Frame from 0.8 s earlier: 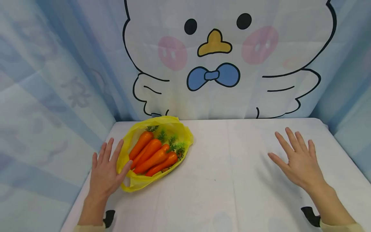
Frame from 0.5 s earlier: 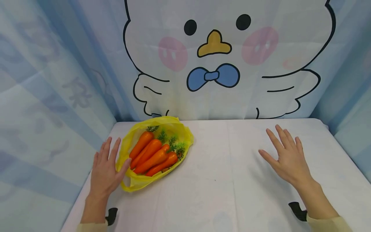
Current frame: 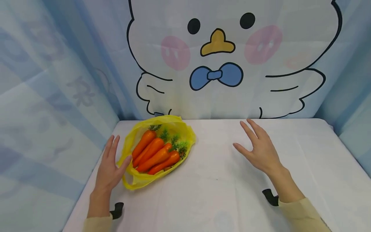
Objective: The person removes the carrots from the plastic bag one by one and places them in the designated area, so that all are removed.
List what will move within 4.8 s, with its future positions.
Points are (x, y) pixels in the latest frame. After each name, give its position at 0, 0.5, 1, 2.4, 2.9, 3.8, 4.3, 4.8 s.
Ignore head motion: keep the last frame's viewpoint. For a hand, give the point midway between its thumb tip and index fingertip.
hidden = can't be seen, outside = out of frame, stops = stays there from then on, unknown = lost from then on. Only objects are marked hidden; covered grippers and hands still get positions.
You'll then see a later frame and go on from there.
orange carrot with green top: (155, 159) (155, 159) (155, 159) (153, 161) (153, 162) (167, 144) (188, 132) (211, 125)
right hand: (238, 133) (211, 132) (184, 137) (157, 159) (159, 158) (177, 143) (197, 133) (218, 125)

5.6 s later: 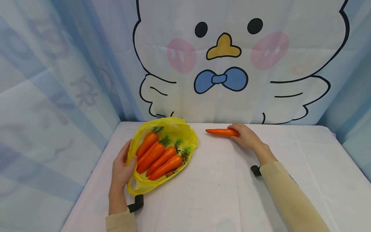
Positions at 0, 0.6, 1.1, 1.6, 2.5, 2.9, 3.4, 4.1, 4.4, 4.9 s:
right hand: (230, 132) (231, 133) (231, 132) (228, 129) (200, 136) (187, 142) unknown

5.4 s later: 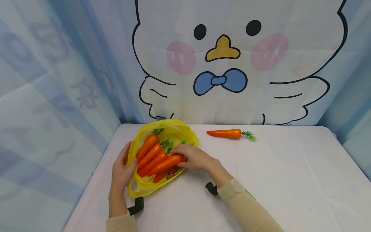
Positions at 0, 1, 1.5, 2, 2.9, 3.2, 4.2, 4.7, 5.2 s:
orange carrot with green top: (168, 164) (203, 139) (219, 138) (225, 140) (227, 142) stops
right hand: (175, 159) (211, 139) (226, 139) (232, 140) (235, 142) (234, 142) (232, 139) (219, 139) (202, 143)

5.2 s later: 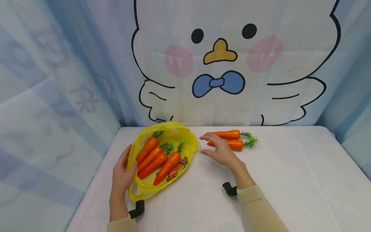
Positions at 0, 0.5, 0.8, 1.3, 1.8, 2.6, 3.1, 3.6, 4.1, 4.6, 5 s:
orange carrot with green top: (168, 168) (168, 168) (168, 168) (167, 168) (168, 170) (169, 164) (176, 155) (201, 149) (219, 149) (223, 150) (224, 151)
right hand: (201, 144) (184, 149) (176, 155) (172, 160) (172, 163) (176, 160) (184, 154) (207, 149) (222, 148) (229, 150) (230, 150)

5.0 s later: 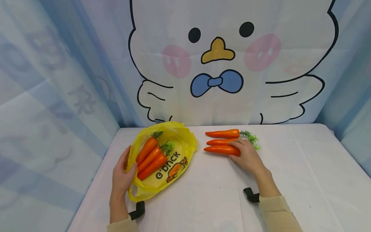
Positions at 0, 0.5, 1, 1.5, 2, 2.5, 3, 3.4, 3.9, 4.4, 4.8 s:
right hand: (230, 149) (228, 151) (234, 152) (237, 151) (237, 150) (236, 150) (236, 147) (231, 145) (217, 144) (203, 140) (189, 143)

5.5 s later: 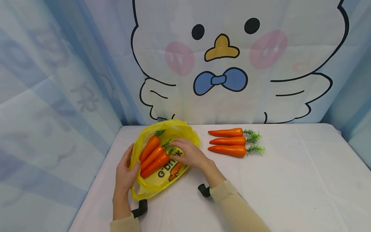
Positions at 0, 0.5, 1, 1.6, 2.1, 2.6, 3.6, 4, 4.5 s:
orange carrot with green top: (156, 165) (156, 165) (156, 166) (156, 167) (157, 165) (160, 163) (184, 153) (200, 152) (217, 154)
right hand: (172, 151) (164, 156) (161, 160) (162, 162) (164, 161) (168, 158) (194, 150) (208, 151) (225, 153)

